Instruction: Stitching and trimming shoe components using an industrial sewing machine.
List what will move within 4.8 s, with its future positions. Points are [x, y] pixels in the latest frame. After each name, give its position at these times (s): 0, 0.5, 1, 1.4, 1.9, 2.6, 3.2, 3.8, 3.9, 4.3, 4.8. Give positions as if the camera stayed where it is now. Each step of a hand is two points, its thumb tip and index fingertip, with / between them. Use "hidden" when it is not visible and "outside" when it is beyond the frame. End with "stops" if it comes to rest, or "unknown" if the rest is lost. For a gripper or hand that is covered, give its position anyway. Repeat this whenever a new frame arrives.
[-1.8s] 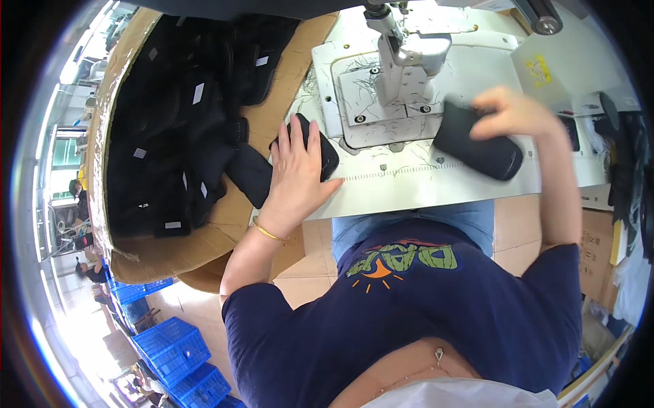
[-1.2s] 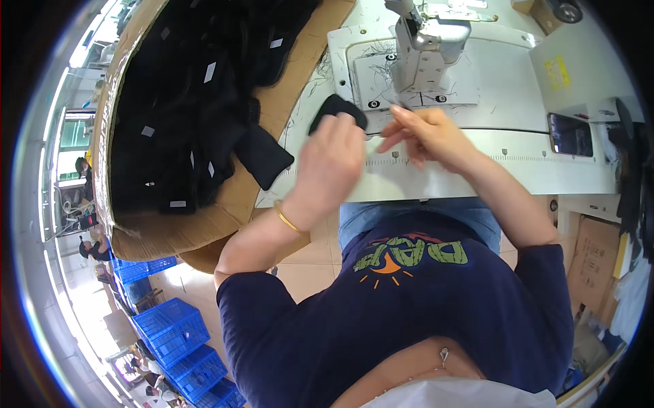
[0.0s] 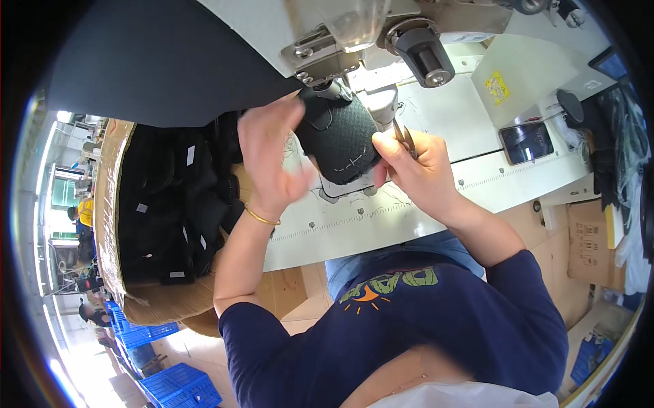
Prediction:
black padded shoe tongue: [337, 136] [331, 122] [329, 111] [299, 112] [326, 113] [312, 107] [339, 114] [339, 196] [342, 196] [348, 172] [348, 197]
metal thread snips: [405, 141] [391, 128] [386, 118] [392, 110] [392, 108] [396, 105] [404, 120] [355, 169] [354, 168] [393, 171] [364, 166]
left hand: [309, 128]/[308, 108] [327, 141]/[339, 127] [314, 125]/[332, 104] [344, 141]/[343, 117] [328, 146]/[326, 120] [352, 139]/[355, 119] [334, 131]/[335, 107] [326, 178]/[331, 168] [330, 179]/[335, 168] [325, 166]/[333, 151] [329, 178]/[342, 169]
right hand: [376, 140]/[382, 170] [364, 130]/[370, 162] [356, 122]/[353, 147] [361, 118]/[359, 148] [359, 116]/[358, 148] [366, 111]/[370, 141] [385, 116]/[361, 135] [356, 174]/[370, 160] [355, 176]/[370, 161] [372, 182]/[375, 174] [367, 168]/[367, 173]

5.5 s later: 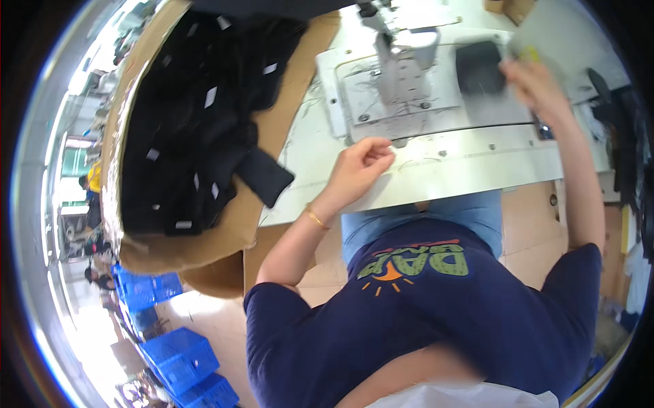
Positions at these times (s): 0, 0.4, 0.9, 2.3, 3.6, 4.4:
metal thread snips: [352, 104] [326, 102] hidden [284, 143] hidden hidden
left hand: [389, 160]/[388, 147] [291, 168]/[258, 154] [289, 174]/[240, 163] [303, 191]/[255, 178] [321, 167]/[274, 145] [327, 161]/[282, 136]
right hand: [501, 74]/[497, 83] [349, 131]/[327, 102] [181, 124]/[154, 115] [299, 125]/[248, 113] [155, 83]/[178, 59] [167, 53]/[177, 47]

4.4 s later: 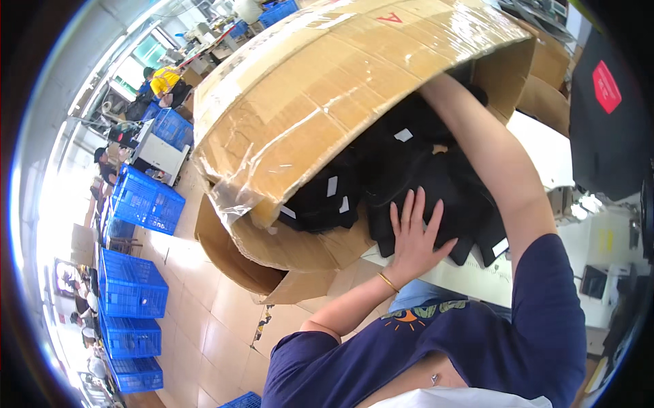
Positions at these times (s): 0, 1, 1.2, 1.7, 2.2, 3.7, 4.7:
metal thread snips: hidden [547, 302] [544, 284] [554, 296] [563, 284] [554, 250] [567, 241]
bunch of black shoe tongues: [439, 199] [491, 226] [502, 243] [499, 240] [496, 231] [541, 248] [541, 248]
black padded shoe tongue: hidden [531, 276] [530, 256] [535, 247] [531, 248] [535, 214] [547, 210]
left hand: [450, 239]/[438, 200] [470, 206]/[457, 164] [504, 284]/[526, 246] [504, 258]/[524, 243] [502, 285]/[525, 251] [547, 180]/[544, 172] [534, 176]/[536, 167]
right hand: [377, 38]/[374, 38] [537, 289]/[535, 285] [535, 281]/[534, 270] [550, 284]/[539, 298] [555, 268]/[551, 269] [547, 238]/[547, 251] [561, 225]/[550, 244]

